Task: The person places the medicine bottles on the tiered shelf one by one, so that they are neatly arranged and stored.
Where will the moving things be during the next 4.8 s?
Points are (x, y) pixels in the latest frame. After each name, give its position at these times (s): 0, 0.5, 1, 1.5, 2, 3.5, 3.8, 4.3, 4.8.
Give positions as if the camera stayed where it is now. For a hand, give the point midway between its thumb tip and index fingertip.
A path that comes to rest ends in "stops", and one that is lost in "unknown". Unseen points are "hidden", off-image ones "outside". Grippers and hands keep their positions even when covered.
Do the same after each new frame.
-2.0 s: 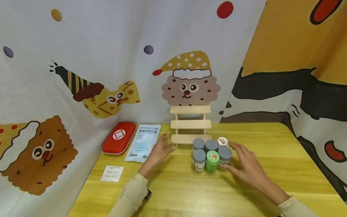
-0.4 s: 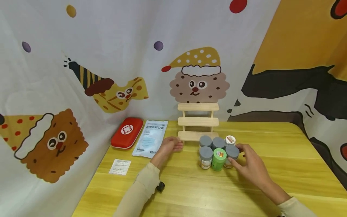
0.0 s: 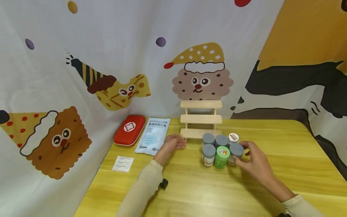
gray-capped medicine bottle: (235, 154) (240, 151) (244, 143) (235, 122) (221, 108) (195, 95) (192, 95) stops
right hand: (239, 152) (245, 150) (249, 141) (240, 119) (225, 105) (199, 92) (195, 91) (193, 89) (193, 92)

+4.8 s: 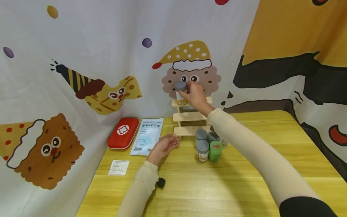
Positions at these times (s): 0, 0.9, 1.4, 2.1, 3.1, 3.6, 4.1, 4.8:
right hand: (183, 91) (202, 104) (212, 117) (222, 129) (218, 150) (217, 151) (218, 149) (220, 144)

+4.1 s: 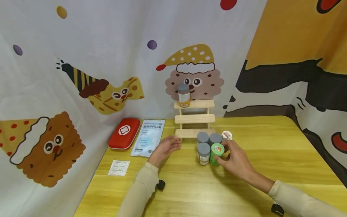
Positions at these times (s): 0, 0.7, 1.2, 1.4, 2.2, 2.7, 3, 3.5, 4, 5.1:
green medicine bottle: (217, 154) (220, 149) (218, 138) (216, 133) (202, 115) (198, 102) (198, 97) (197, 96) stops
right hand: (219, 152) (222, 147) (221, 136) (219, 130) (205, 110) (200, 98) (200, 93) (200, 91) stops

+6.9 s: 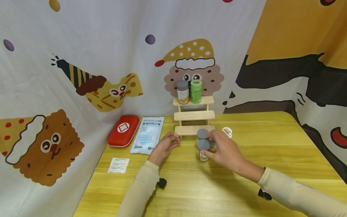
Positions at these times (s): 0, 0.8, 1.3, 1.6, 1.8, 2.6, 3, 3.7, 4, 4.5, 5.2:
gray-capped medicine bottle: (203, 150) (203, 150) (203, 150) (203, 151) (204, 151) (209, 140) (213, 125) (212, 99) (213, 94) (211, 91) (209, 90)
right hand: (206, 146) (205, 148) (206, 148) (206, 150) (207, 149) (212, 138) (217, 121) (216, 95) (217, 90) (215, 86) (212, 83)

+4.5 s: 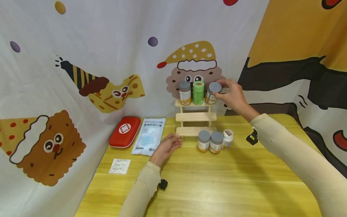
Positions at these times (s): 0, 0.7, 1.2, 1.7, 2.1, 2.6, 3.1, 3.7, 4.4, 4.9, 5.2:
right hand: (217, 88) (213, 84) (213, 84) (213, 84) (215, 86) (217, 95) (218, 103) (228, 120) (230, 132) stops

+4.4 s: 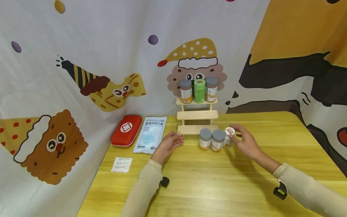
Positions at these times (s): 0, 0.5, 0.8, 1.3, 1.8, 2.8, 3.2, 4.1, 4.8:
small white medicine bottle: (229, 137) (229, 137) (228, 137) (228, 137) (230, 133) (220, 110) (208, 108) (188, 107) (183, 107)
right hand: (231, 130) (231, 132) (230, 131) (230, 131) (233, 128) (224, 107) (212, 105) (192, 104) (184, 103)

